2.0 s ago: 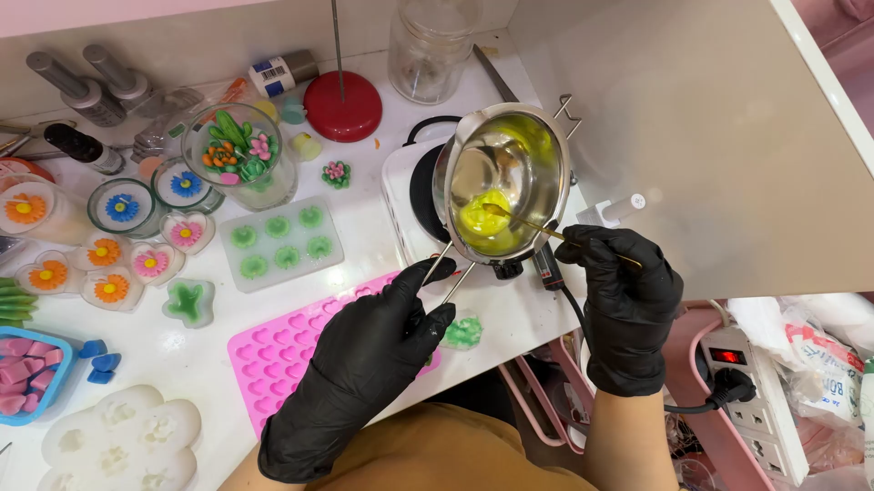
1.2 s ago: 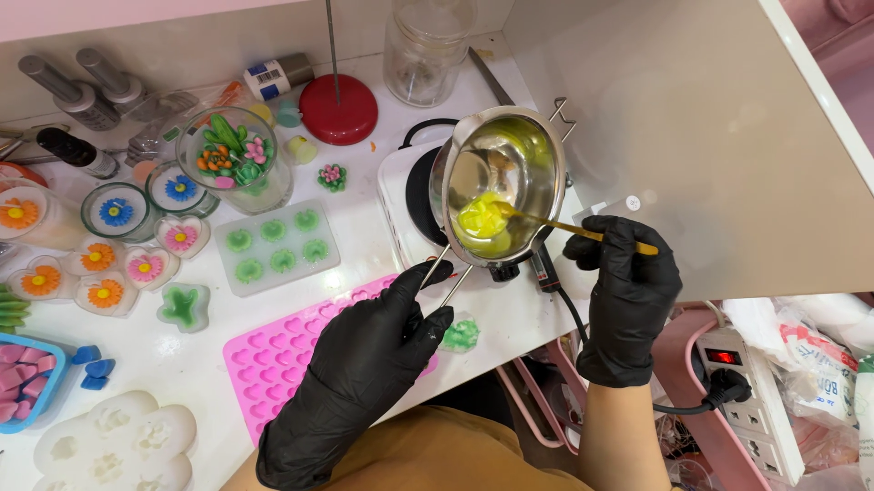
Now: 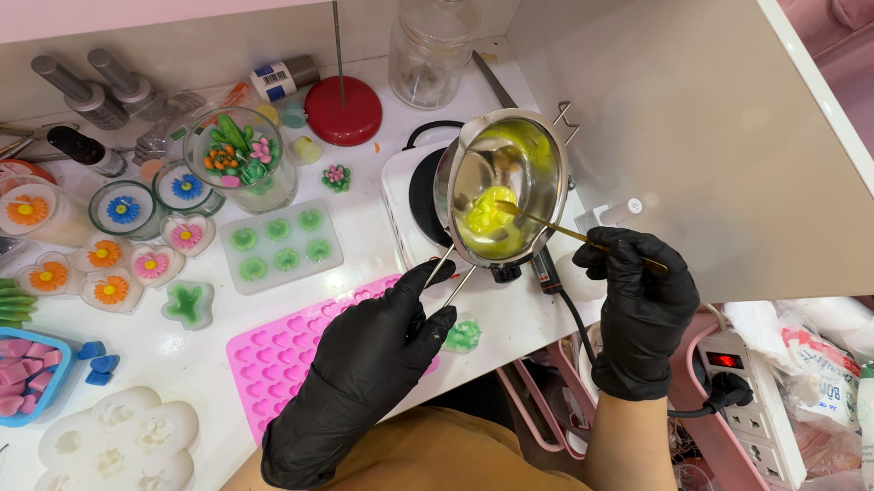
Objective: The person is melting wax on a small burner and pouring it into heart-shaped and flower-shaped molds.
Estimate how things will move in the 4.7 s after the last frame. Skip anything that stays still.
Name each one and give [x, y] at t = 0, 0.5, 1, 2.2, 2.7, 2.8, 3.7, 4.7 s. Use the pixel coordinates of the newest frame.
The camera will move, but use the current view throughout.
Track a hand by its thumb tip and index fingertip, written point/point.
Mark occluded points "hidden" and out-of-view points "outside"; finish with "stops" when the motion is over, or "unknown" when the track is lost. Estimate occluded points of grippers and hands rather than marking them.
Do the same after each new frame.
thin gold stirring spoon: [579, 237] [576, 241] [586, 227] [565, 231] [557, 222] [557, 222] [544, 205] [573, 220]
left hand: [448, 324]/[444, 259] [450, 323]/[450, 268] [449, 311]/[456, 273] [144, 396]/[182, 377] [191, 380]/[217, 365] [211, 378]/[227, 366] [267, 366]/[247, 365] [267, 374]/[262, 363]
right hand: [617, 252]/[624, 238] [607, 262]/[622, 248] [624, 247]/[633, 237] [600, 236]/[616, 216] [583, 231]/[593, 225] [585, 231]/[599, 227] [567, 219]/[570, 213] [609, 228]/[619, 216]

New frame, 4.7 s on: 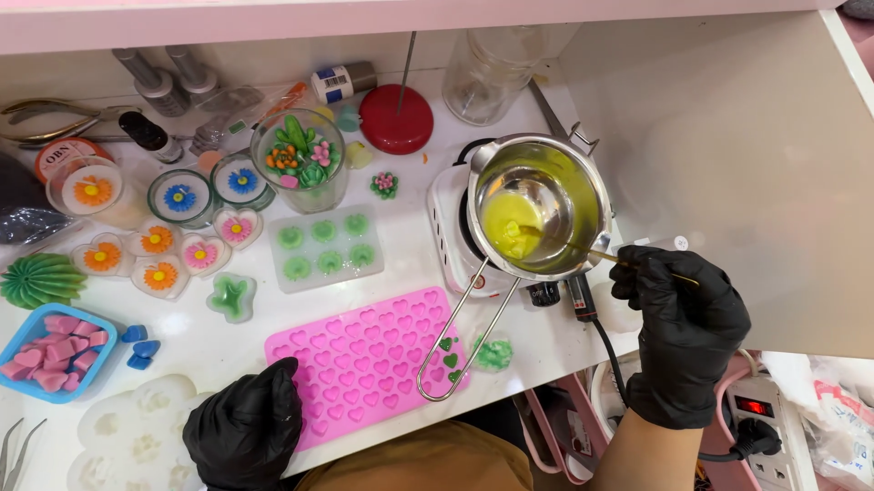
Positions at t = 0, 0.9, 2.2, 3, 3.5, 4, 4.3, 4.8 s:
thin gold stirring spoon: [609, 256] [612, 258] [601, 263] [601, 264] [593, 257] [584, 255] [579, 254] [549, 256]
right hand: [646, 269]/[656, 258] [643, 272]/[654, 267] [622, 279]/[637, 272] [624, 278]/[643, 270] [616, 265]/[631, 263] [600, 270]/[615, 263] [593, 275]/[609, 261] [562, 314]/[585, 276]

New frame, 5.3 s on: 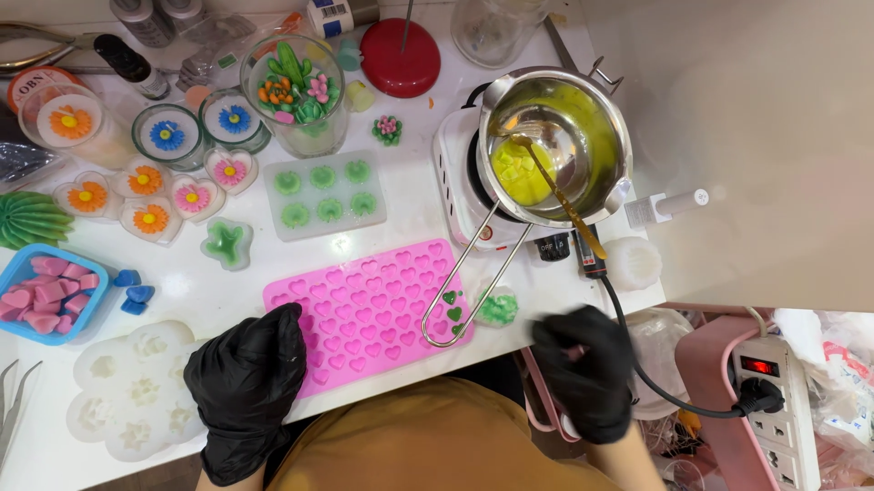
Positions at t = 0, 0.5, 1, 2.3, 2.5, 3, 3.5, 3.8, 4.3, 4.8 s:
left hand: [289, 318]/[286, 313] [293, 313]/[288, 316] [298, 317]/[291, 308] [308, 305]/[295, 306] [306, 305]/[296, 305] [307, 304]/[296, 304] [308, 302]/[297, 302] stops
right hand: [539, 336]/[554, 322] [479, 307]/[478, 291] [472, 303]/[473, 291] [467, 297]/[468, 288] [471, 294]/[473, 286] [464, 306]/[453, 295] [461, 308]/[464, 295] [479, 302]/[472, 279] [468, 305]/[456, 289] [466, 299]/[455, 287]

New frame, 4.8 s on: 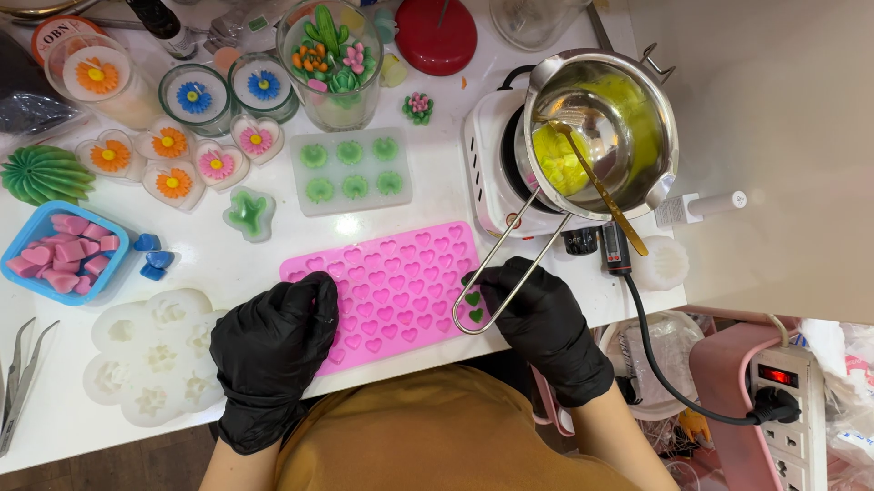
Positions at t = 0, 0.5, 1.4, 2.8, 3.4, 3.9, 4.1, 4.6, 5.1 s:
right hand: [483, 292]/[473, 279] [482, 287]/[468, 272] [500, 293]/[487, 269] [481, 285]/[472, 270] [476, 284]/[463, 268] [492, 291]/[490, 270] [480, 295]/[474, 278] [486, 288]/[483, 272] [491, 294]/[482, 274]

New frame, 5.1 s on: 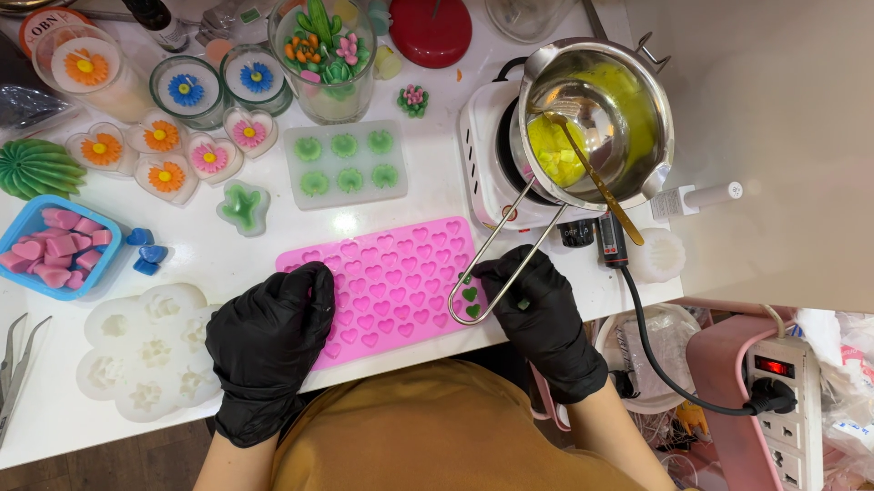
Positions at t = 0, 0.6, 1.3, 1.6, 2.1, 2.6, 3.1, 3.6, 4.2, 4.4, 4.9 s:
thin gold stirring spoon: [597, 177] [597, 177] [597, 177] [597, 177] [597, 177] [590, 191] [650, 191] [653, 178] [663, 185] stops
left hand: [322, 276]/[312, 272] [322, 277]/[312, 273] [321, 277]/[311, 275] [321, 279]/[311, 277] [319, 281]/[309, 279] [323, 276]/[314, 268] [323, 278]/[313, 270] [324, 280]/[314, 268] [509, 269]/[528, 263] [503, 265]/[518, 261] [504, 270]/[505, 266]
right hand: [490, 289]/[480, 270] [503, 288]/[494, 272] [514, 279]/[499, 269] [531, 279]/[526, 258] [584, 279]/[580, 277] [574, 244]/[611, 197] [678, 209]/[689, 208] [681, 211]/[689, 191] [708, 215]/[706, 206] [716, 215]/[710, 195] [680, 218]/[691, 194]

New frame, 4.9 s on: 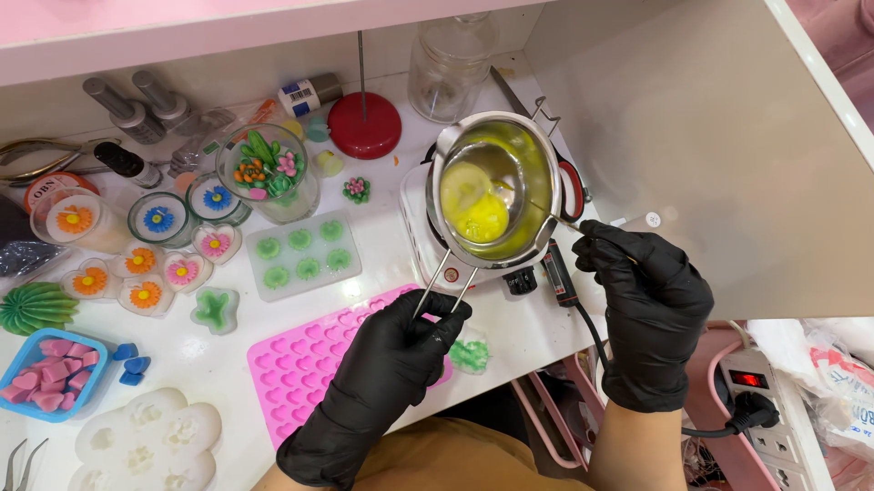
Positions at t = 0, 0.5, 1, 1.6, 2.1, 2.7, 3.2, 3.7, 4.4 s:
thin gold stirring spoon: [567, 224] [588, 214] [578, 222] [538, 250] [569, 228] stops
right hand: [601, 252]/[604, 230] [630, 247]/[634, 231] [620, 249]/[619, 234] [583, 273]/[587, 255] [608, 255]/[610, 236] stops

